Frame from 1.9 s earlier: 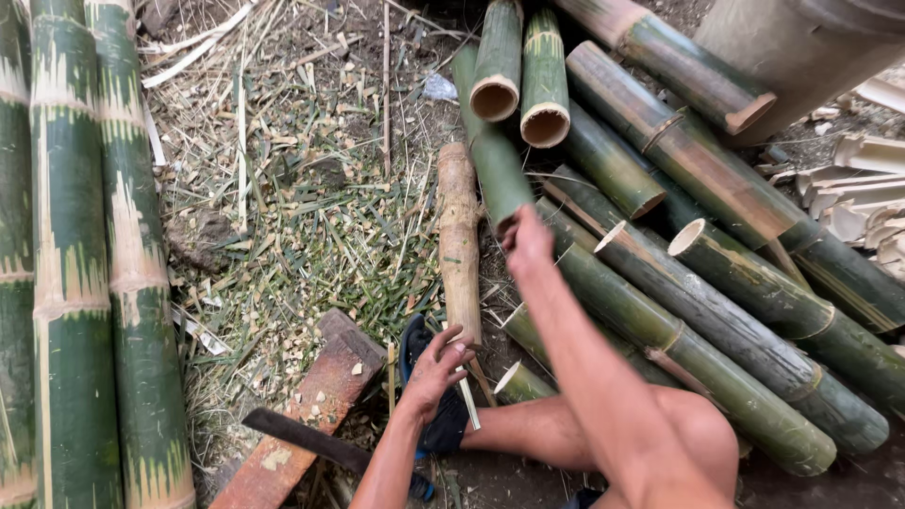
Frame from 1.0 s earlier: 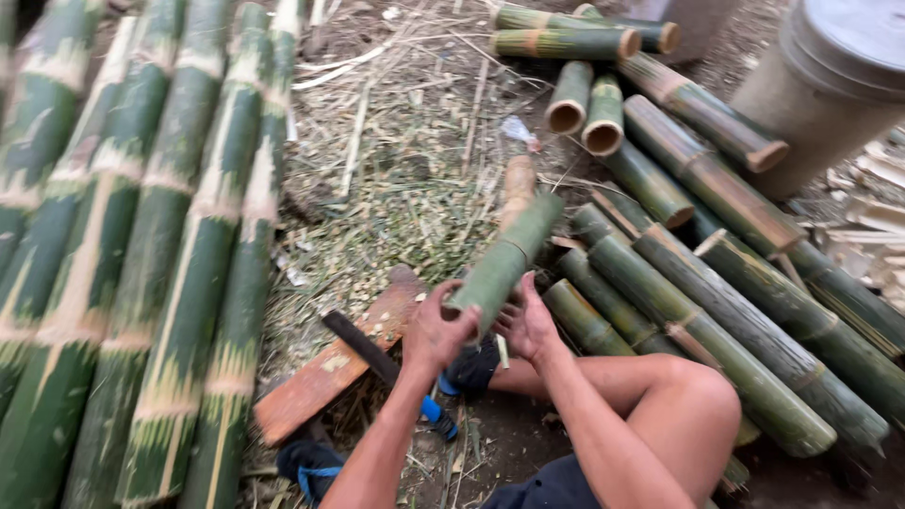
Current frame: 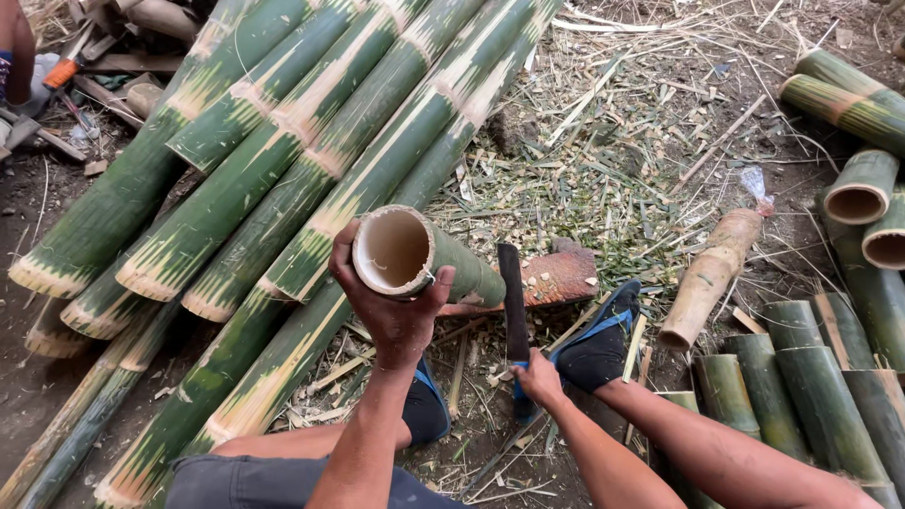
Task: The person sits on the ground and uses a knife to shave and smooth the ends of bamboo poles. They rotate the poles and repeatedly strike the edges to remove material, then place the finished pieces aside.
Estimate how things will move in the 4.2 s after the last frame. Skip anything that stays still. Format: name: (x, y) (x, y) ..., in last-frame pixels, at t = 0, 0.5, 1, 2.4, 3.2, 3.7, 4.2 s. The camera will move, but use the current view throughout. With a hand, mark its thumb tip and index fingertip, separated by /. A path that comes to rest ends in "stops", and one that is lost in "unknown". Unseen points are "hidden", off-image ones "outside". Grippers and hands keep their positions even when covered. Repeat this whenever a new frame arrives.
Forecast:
machete with blue handle: (516, 328) (502, 293) (477, 272) (486, 317) (520, 314) (513, 318) (473, 276)
left hand: (448, 272)/(352, 228) (451, 268)/(383, 204) (448, 281)/(384, 212) (436, 271)/(352, 223) (447, 264)/(372, 206) (444, 268)/(356, 224) (440, 263)/(347, 227)
right hand: (514, 365)/(531, 359) (519, 360)/(527, 353) (519, 345)/(525, 361) (499, 349)/(501, 369) (519, 322)/(522, 357) (514, 327)/(514, 357) (496, 336)/(496, 356)

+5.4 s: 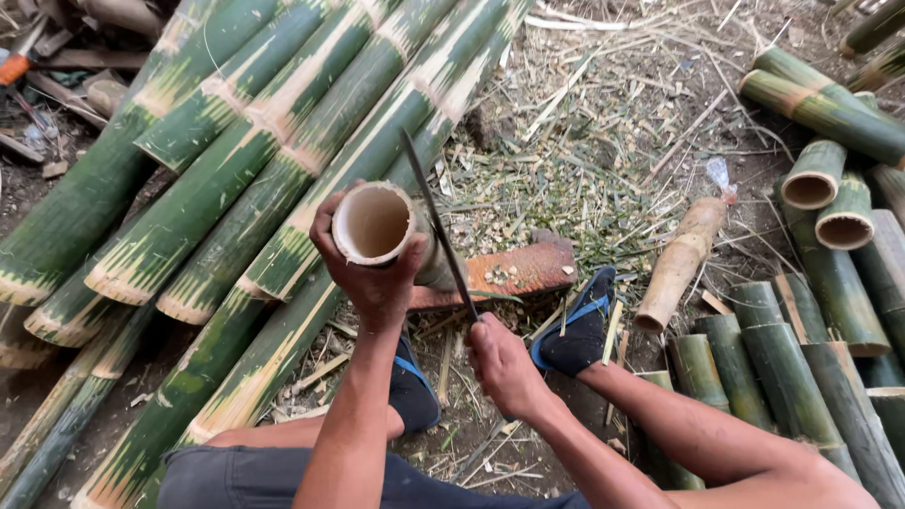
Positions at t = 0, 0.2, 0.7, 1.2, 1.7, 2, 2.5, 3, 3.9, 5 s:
short green bamboo tube: (399, 238) (394, 239) (381, 252) (379, 242) (383, 239) (365, 234) (382, 236) (398, 244) (375, 240) (394, 254)
machete with blue handle: (452, 266) (466, 289) (501, 320) (421, 271) (432, 273) (440, 280) (477, 295) (489, 309) (453, 294) (491, 325)
left hand: (419, 243)/(338, 199) (409, 236)/(320, 201) (357, 253)/(292, 204) (391, 249)/(305, 199) (401, 254)/(309, 209) (388, 244)/(286, 213) (360, 244)/(281, 202) (407, 254)/(327, 196) (388, 240)/(299, 225) (410, 259)/(330, 206)
right hand: (483, 336)/(483, 357) (480, 326)/(478, 354) (502, 323)/(512, 360) (458, 352)/(461, 356) (461, 350)/(462, 360) (466, 336)/(464, 361) (485, 316)/(486, 344) (493, 325)/(494, 359) (471, 346)/(471, 359) (487, 330)/(491, 367)

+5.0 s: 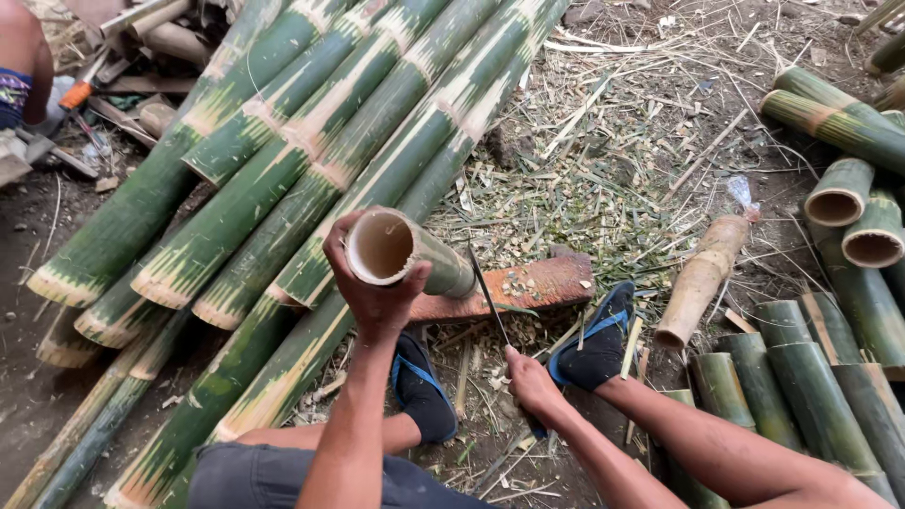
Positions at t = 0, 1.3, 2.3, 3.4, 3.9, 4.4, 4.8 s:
short green bamboo tube: (413, 257) (401, 247) (394, 237) (398, 239) (390, 240) (376, 236) (374, 240)
machete with blue handle: (503, 332) (474, 292) (433, 261) (466, 289) (479, 317) (469, 306) (459, 318)
left hand: (428, 262)/(354, 212) (409, 254)/(331, 216) (401, 237)/(315, 212) (421, 242)/(338, 209) (404, 235)/(314, 214) (380, 225)/(294, 219) (377, 228)/(295, 227)
right hand: (499, 337)/(502, 373) (492, 328)/(495, 355) (479, 343)/(482, 358) (474, 322)/(474, 349) (479, 330)/(477, 360) (473, 327)/(471, 358) (466, 333)/(464, 359)

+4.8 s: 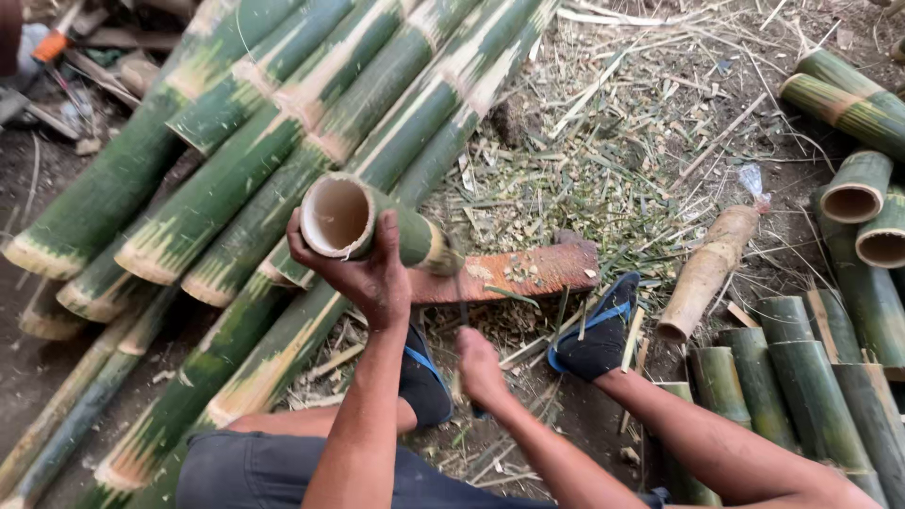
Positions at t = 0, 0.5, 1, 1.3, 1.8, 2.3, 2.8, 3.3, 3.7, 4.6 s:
short green bamboo tube: (382, 230) (359, 227) (378, 221) (385, 205) (374, 205) (374, 198) (372, 199) (369, 210) (365, 202) (361, 213)
machete with blue handle: (462, 308) (524, 327) (525, 332) (515, 297) (515, 302) (512, 291) (510, 289) (510, 298) (508, 277) (505, 286)
left hand: (385, 219)/(298, 215) (384, 233)/(314, 223) (422, 249)/(400, 222) (417, 245)/(379, 210) (424, 224)/(356, 218) (423, 223)/(364, 211) (425, 231)/(371, 213) (419, 245)/(366, 220) (437, 248)/(379, 224) (430, 251)/(375, 231)
right hand: (470, 324)/(467, 349) (521, 359)/(530, 365) (525, 361)/(537, 353) (519, 330)/(527, 322) (518, 329)/(529, 326) (516, 313)/(521, 308) (516, 312)/(523, 308) (516, 320)/(522, 316) (518, 315)/(524, 311) (509, 308)/(517, 297)

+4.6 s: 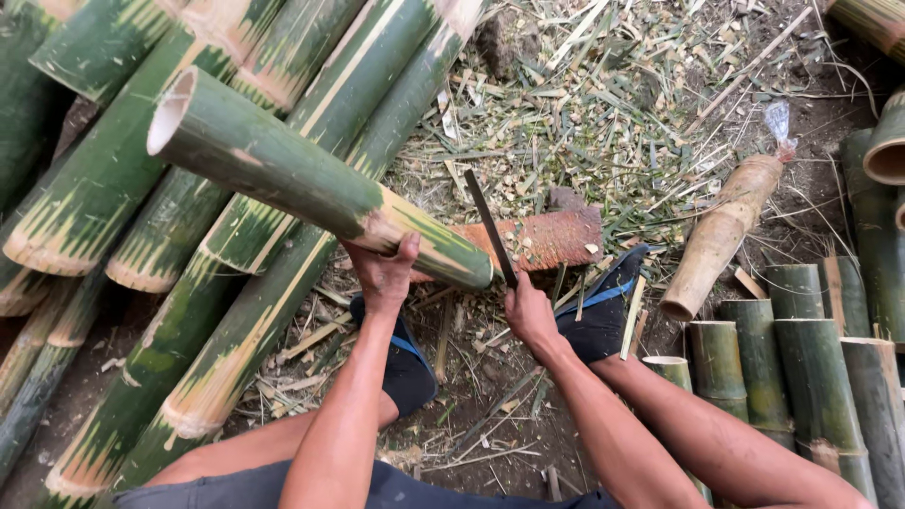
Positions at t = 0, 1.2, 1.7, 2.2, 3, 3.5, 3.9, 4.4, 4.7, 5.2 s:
machete with blue handle: (502, 259) (506, 273) (505, 262) (502, 265) (493, 254) (496, 240) (500, 233) (502, 257) (507, 224) (502, 224)
left hand: (414, 238)/(344, 204) (415, 243)/(356, 207) (419, 242)/(361, 207) (419, 247)/(368, 206) (411, 236)/(340, 203) (414, 240)/(364, 202) (412, 243)/(369, 202) (404, 232)/(346, 198) (405, 234)/(349, 201) (411, 239)/(362, 202)
right hand: (505, 285)/(514, 272) (512, 300)/(521, 294) (514, 290)/(521, 286) (514, 294)/(521, 289) (510, 287)/(515, 278) (508, 282)/(512, 273) (508, 281)/(518, 273) (508, 293)/(519, 290) (509, 274)/(519, 273) (509, 274)/(516, 273)

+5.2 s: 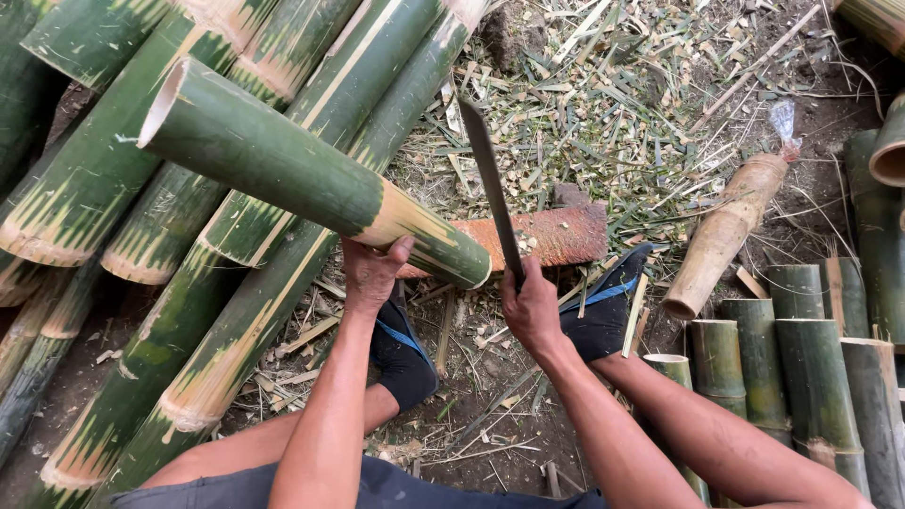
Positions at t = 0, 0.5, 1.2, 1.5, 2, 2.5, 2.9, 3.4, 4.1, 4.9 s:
machete with blue handle: (502, 222) (505, 225) (510, 209) (498, 244) (498, 252) (507, 249) (502, 231) (499, 234) (506, 223) (518, 223)
left hand: (410, 239)/(360, 200) (410, 244)/(389, 203) (401, 226)/(333, 200) (406, 235)/(351, 198) (409, 238)/(368, 201) (408, 244)/(389, 205) (413, 234)/(339, 200) (415, 241)/(367, 201) (407, 245)/(386, 212) (415, 236)/(367, 203)

